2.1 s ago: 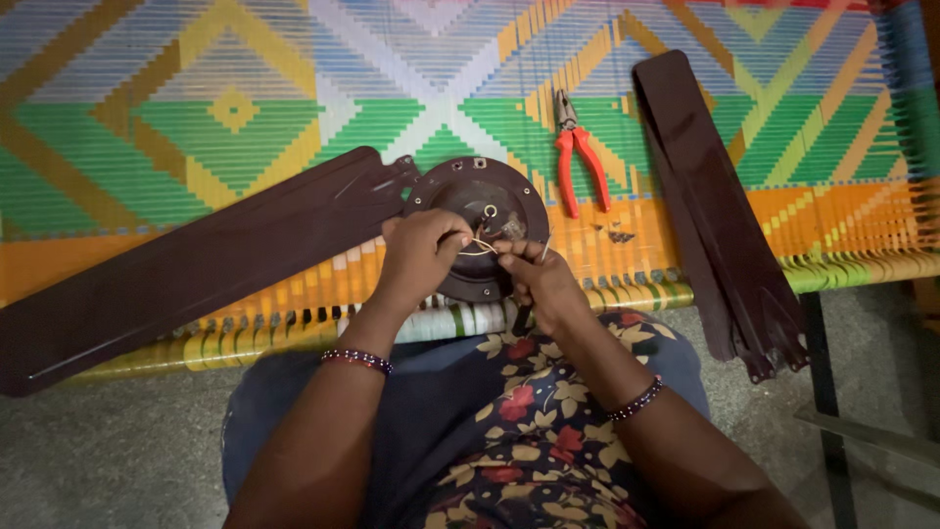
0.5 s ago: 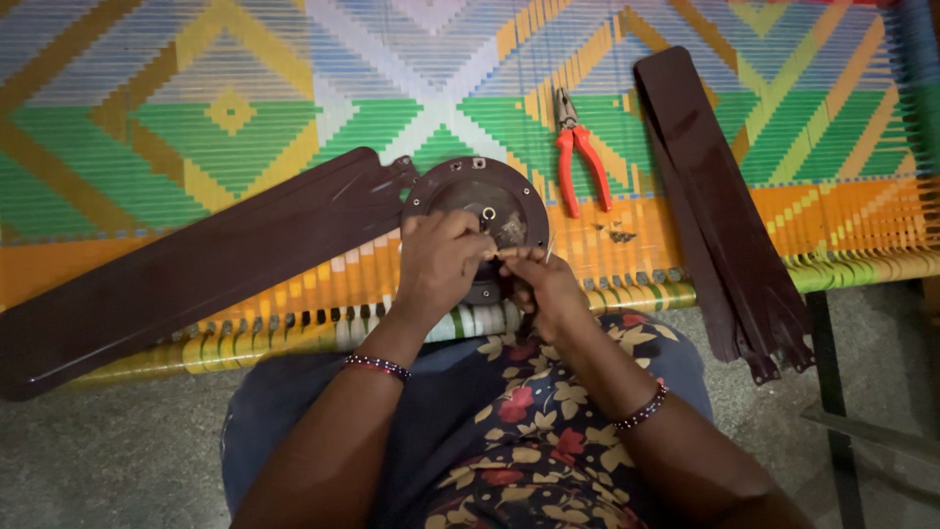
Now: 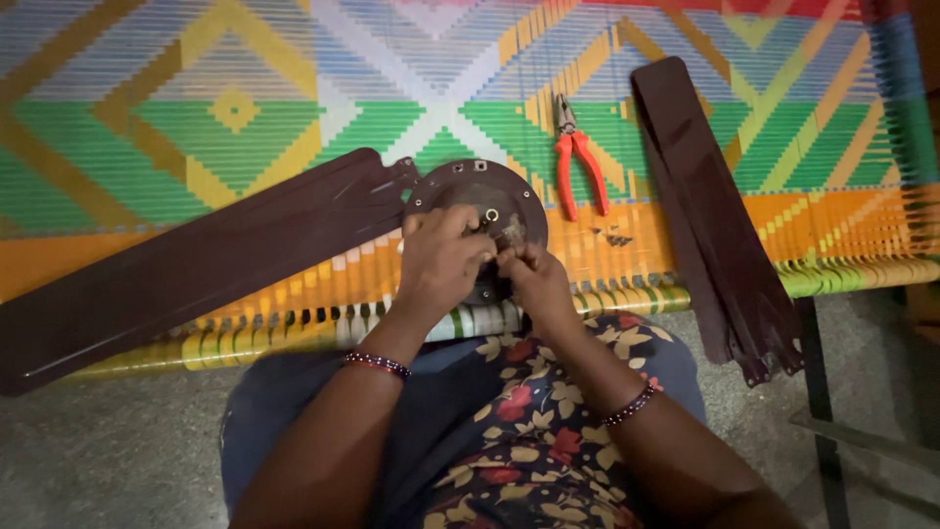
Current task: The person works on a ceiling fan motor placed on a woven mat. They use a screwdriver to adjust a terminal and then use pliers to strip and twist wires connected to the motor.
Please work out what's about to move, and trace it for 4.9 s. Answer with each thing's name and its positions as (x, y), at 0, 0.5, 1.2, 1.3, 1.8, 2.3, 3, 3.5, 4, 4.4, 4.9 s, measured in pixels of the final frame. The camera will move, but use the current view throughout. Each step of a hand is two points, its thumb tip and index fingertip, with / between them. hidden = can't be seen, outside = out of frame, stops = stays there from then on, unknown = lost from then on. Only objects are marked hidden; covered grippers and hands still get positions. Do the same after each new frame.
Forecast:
black-handled screwdriver: hidden hidden hidden hidden (536, 271) (550, 259) (567, 210) (577, 234) (568, 246) (564, 248) (555, 255)
left hand: (483, 255)/(489, 253) (482, 260)/(488, 260) (481, 240)/(484, 228) (490, 242)/(491, 228) (490, 234)/(484, 229) (485, 235)/(480, 229) (490, 234)/(484, 225) (494, 232)/(491, 224) (496, 231)/(487, 228) (505, 249)/(487, 178) (514, 237)/(510, 210)
right hand: (505, 259)/(502, 260) (520, 251)/(529, 216) (510, 241)/(507, 211) (511, 243)/(509, 212) (529, 254)/(536, 224) (560, 250)/(558, 243) (597, 222)/(609, 195) (607, 242)/(624, 223) (587, 258)/(605, 245) (578, 261)/(600, 249) (566, 271)/(585, 260)

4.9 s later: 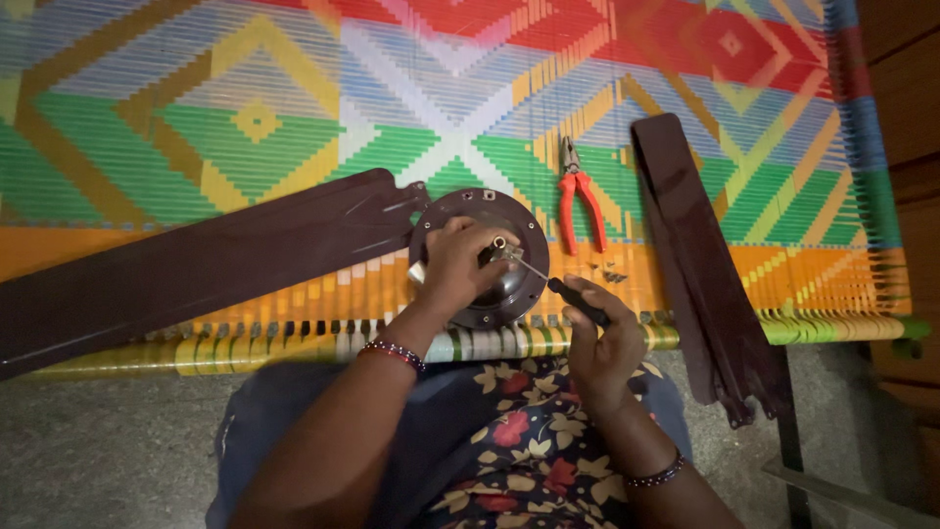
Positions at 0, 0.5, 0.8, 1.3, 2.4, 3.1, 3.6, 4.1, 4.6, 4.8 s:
right hand: (570, 304)/(589, 295) (568, 305)/(587, 294) (559, 305)/(580, 289) (557, 307)/(563, 284) (567, 301)/(567, 290) (574, 297)/(570, 288) (567, 297)/(561, 291) (570, 299)/(560, 299) (569, 307)/(564, 307) (556, 311)/(564, 315)

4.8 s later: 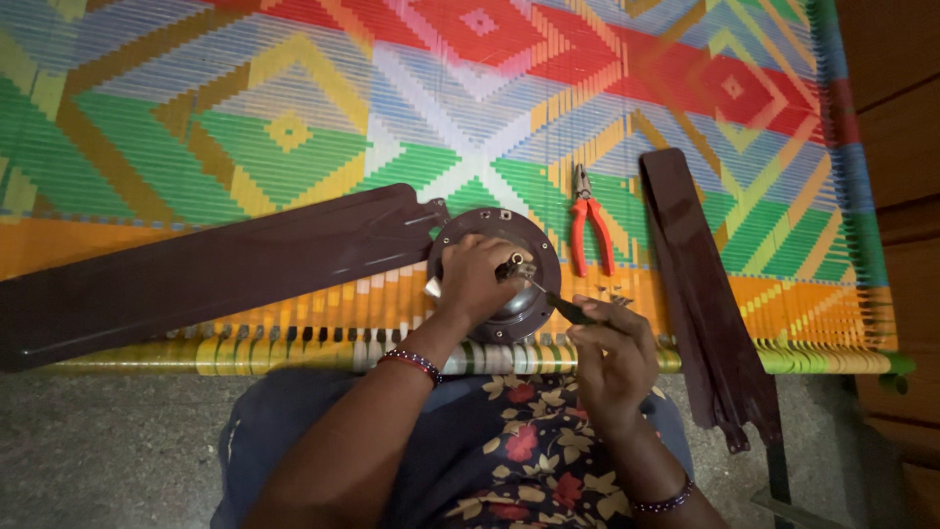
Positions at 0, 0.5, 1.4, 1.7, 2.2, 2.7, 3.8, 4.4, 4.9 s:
black-handled screwdriver: (558, 303) (559, 299) (558, 303) (558, 300) (558, 299) (586, 292) (576, 297) (571, 297) (567, 300)
right hand: (569, 327)/(577, 331) (585, 318)/(583, 315) (575, 327)/(569, 329) (576, 324)/(575, 320) (574, 317)/(571, 315) (622, 311)/(628, 301) (593, 314)/(605, 307) (589, 313)/(588, 282) (593, 319)/(577, 288)

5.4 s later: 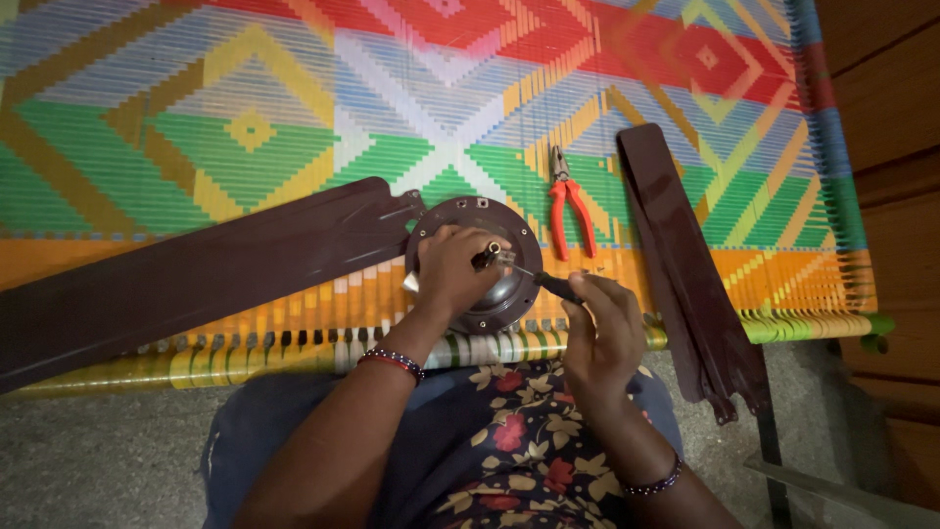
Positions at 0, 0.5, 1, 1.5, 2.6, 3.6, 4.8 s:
black-handled screwdriver: (548, 281) (532, 307) hidden hidden (562, 286) (547, 289) (546, 280)
right hand: (574, 302)/(576, 281) (565, 328)/(545, 291) (474, 378)/(471, 366) (484, 421)/(468, 396) (562, 298)/(604, 289) (554, 301)/(570, 273) (557, 309)/(562, 296)

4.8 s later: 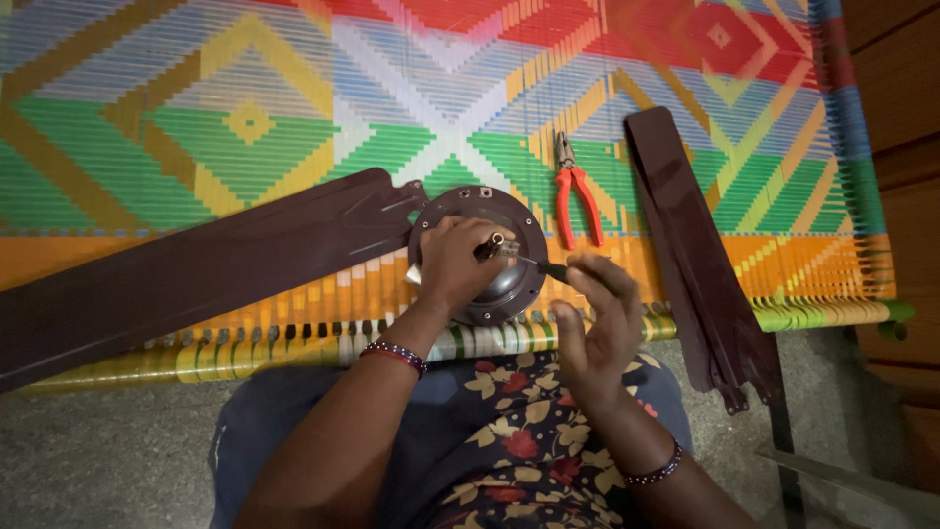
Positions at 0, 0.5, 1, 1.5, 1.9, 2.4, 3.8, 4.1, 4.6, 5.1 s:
black-handled screwdriver: (549, 267) (548, 268) (548, 267) (544, 272) (543, 275) (582, 264) (560, 272) (561, 268) (560, 270) (563, 260)
right hand: (561, 297)/(566, 284) (565, 292)/(563, 294) (553, 292)/(550, 283) (548, 292)/(538, 284) (558, 291)/(538, 284) (610, 276)/(625, 256) (572, 281)/(586, 269) (587, 278)/(583, 258) (585, 279)/(588, 254) (592, 279)/(591, 262)

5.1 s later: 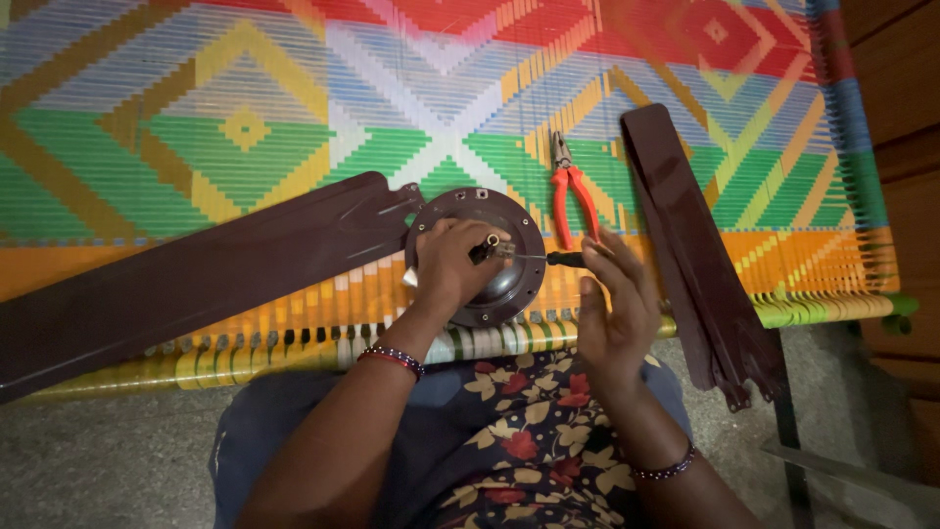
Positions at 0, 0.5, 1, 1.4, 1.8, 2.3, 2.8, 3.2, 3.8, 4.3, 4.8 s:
right hand: (587, 277)/(586, 261) (578, 272)/(582, 264) (583, 281)/(576, 266) (577, 271)/(577, 264) (580, 271)/(579, 267) (573, 279)/(573, 270) (566, 278)/(556, 277) (603, 275)/(599, 263) (573, 280)/(586, 263) (571, 278)/(589, 265) (573, 277)/(593, 266)

